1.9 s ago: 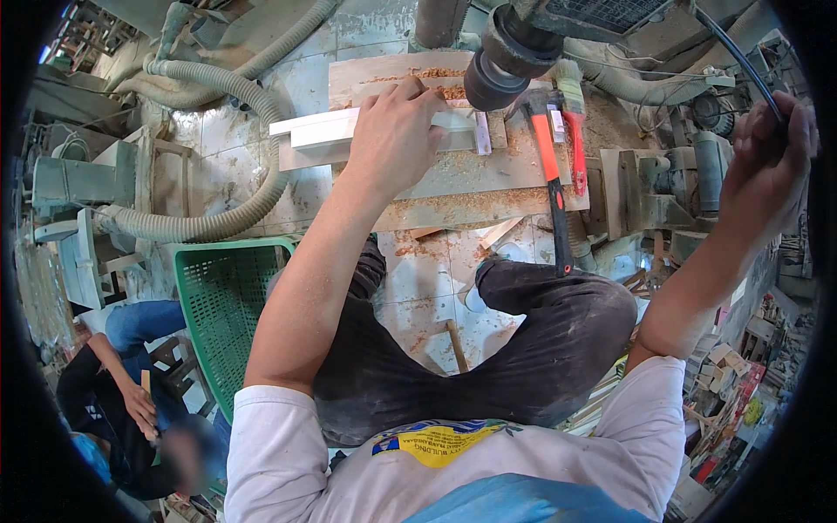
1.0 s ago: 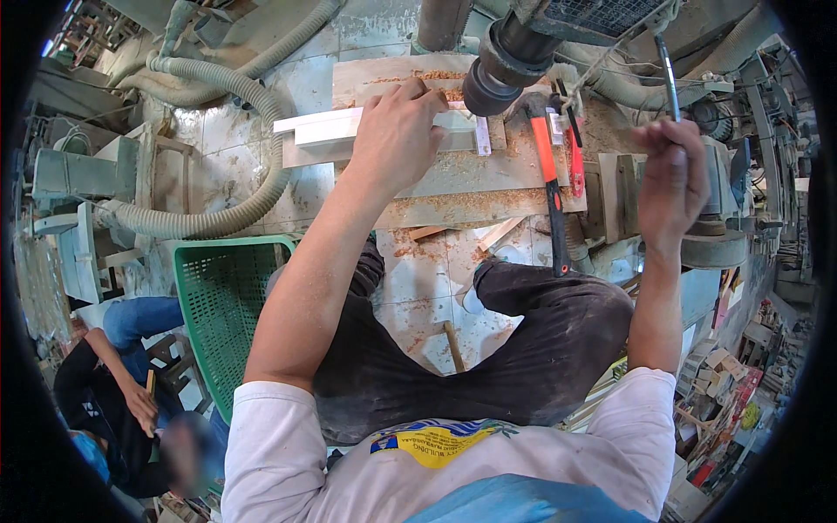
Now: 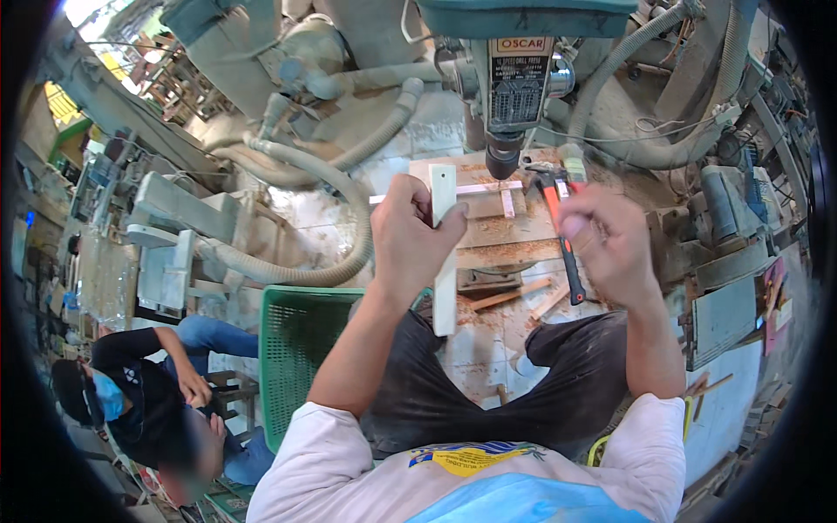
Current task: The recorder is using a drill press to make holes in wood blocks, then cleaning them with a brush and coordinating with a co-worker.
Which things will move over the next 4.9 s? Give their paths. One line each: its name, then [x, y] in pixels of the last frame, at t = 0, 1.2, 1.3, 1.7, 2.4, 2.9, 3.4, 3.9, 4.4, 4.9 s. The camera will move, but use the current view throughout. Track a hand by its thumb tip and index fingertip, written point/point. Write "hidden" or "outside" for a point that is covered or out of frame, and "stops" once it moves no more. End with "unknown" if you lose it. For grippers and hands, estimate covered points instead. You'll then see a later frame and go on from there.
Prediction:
pale wood block: [445, 248] [471, 304] [471, 304] [465, 308] [434, 245] [440, 248] [439, 249] [437, 249] [400, 242] [378, 238]
left hand: [457, 207]/[425, 203] [442, 253]/[466, 219] [442, 255]/[465, 221] [432, 252]/[463, 228] [395, 192]/[426, 191] [401, 198]/[434, 196] unknown
right hand: [570, 222]/[564, 213] [545, 268]/[543, 257] [544, 268]/[543, 257] [547, 271]/[543, 258] [552, 284]/[551, 262] [551, 287]/[549, 264] [551, 287]/[551, 264] [553, 286]/[551, 265] [670, 309]/[665, 296] [630, 450]/[631, 459]

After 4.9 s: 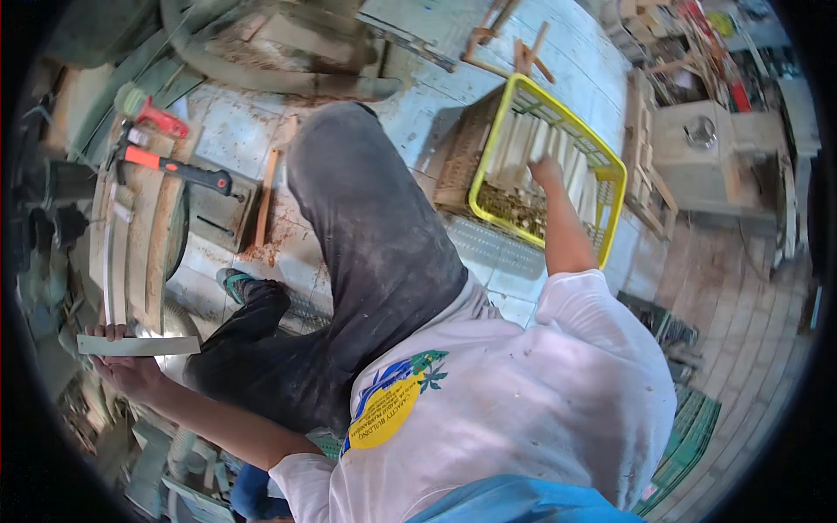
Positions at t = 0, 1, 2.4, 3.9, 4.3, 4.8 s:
pale wood block: [139, 345] [317, 371] [301, 394] stops
pale wood block: [538, 150] [216, 114] [117, 296] [122, 268] [125, 276] [124, 280]
chuck key on a string: hidden hidden [92, 190] [92, 190] [91, 176] [66, 137]
left hand: [94, 350]/[93, 325] [343, 351]/[317, 331] [126, 274]/[111, 262] [130, 237]/[117, 232] [134, 249]/[117, 240] unknown
right hand: [525, 160]/[537, 162] [305, 49]/[309, 7] [123, 185]/[120, 170] unknown

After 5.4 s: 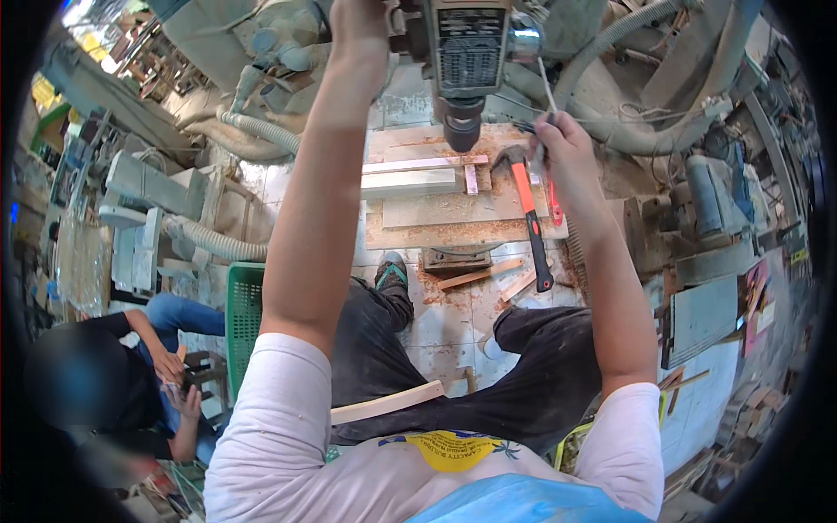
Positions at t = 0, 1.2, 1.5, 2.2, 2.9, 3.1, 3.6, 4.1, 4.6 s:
chuck key on a string: [536, 128] [503, 138] [499, 151] [497, 142] [490, 139] [492, 147] [496, 146] [501, 145] [489, 135]
left hand: outside [446, 148]/[448, 131] [454, 149]/[454, 133] [463, 151]/[454, 135] [462, 147]/[451, 134] [463, 145]/[455, 131] [460, 142]/[457, 132] [458, 146]/[455, 132] [450, 152]/[455, 138]
right hand: [540, 124]/[533, 129] [490, 138]/[489, 147] [484, 138]/[481, 150] [492, 121]/[491, 151] [486, 114]/[489, 144] [487, 108]/[482, 142] [486, 108]/[484, 115] [491, 140]/[497, 154] [471, 131]/[477, 147]

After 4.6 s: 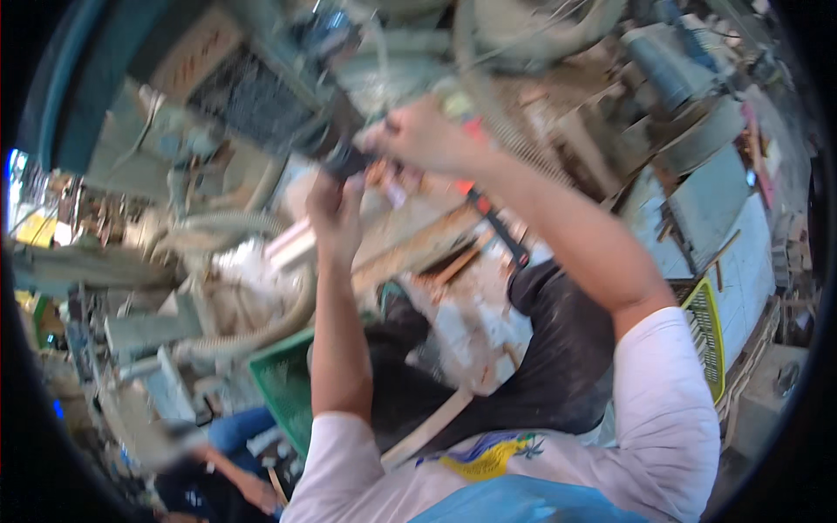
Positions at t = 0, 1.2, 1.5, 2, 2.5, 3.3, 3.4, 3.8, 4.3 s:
chuck key on a string: [381, 139] [413, 138] [413, 137] [407, 133] [406, 134] [405, 136] [400, 137] [409, 144] [400, 127]
black drill chuck: [343, 157] [376, 135] [377, 128] [380, 125] [382, 125] [377, 133] [379, 132] [366, 137] [360, 141]
left hand: [355, 175]/[355, 158] [377, 174]/[374, 167] [378, 167]/[374, 159] [378, 165]/[376, 158] [375, 163]/[369, 153] [373, 166]/[371, 149] [374, 166]/[371, 150] [367, 170]/[362, 151] [368, 167]/[359, 150]
right hand: [365, 143]/[384, 151] [409, 152]/[396, 128] [403, 134]/[409, 145] [408, 139]/[394, 130] [403, 143]/[392, 130] [397, 127]/[398, 122] [395, 136]/[395, 132] [403, 121]/[409, 147] [381, 131]/[401, 143]

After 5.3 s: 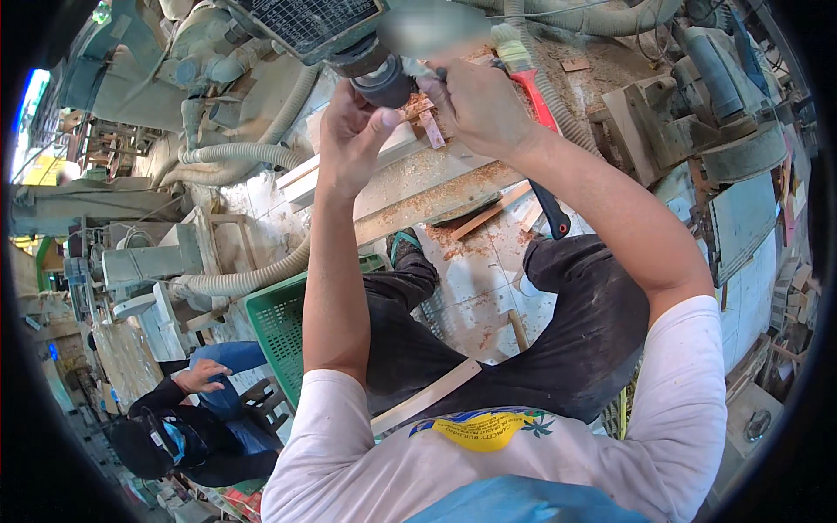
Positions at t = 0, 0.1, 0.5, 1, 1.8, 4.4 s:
chuck key on a string: [435, 73] [427, 74] [436, 80] [445, 87] hidden [425, 96]
left hand: [396, 104]/[390, 81] [397, 99]/[386, 77] [411, 96]/[387, 69] [380, 111]/[369, 96] outside [402, 142]/[394, 119]
right hand: [423, 86]/[431, 74] [420, 77]/[434, 72] [449, 83]/[449, 71] [461, 62]/[456, 49] outside/[471, 0] outside

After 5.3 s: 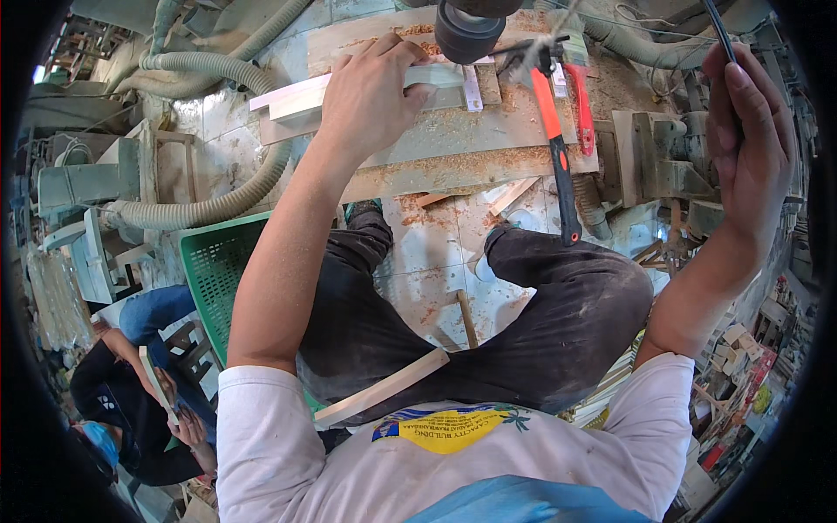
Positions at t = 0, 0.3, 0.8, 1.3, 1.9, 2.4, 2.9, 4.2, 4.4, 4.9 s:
drill press feed handle: [719, 31] [712, 30] [701, 34] [688, 33] [672, 32] [644, 26] [679, 27] hidden hidden hidden
small orange-brown wood stick: hidden hidden hidden hidden hidden hidden hidden [765, 281] [757, 263] [747, 233]
left hand: [418, 90]/[415, 59] [417, 90]/[415, 60] [420, 89]/[414, 59] [417, 89]/[416, 60] [420, 89]/[415, 60] [420, 89]/[416, 59] [417, 91]/[415, 61] [373, 71]/[378, 45] [362, 75]/[367, 50] [356, 92]/[354, 62]
right hand: [737, 64]/[704, 47] [726, 61]/[694, 50] [708, 65]/[680, 52] unknown

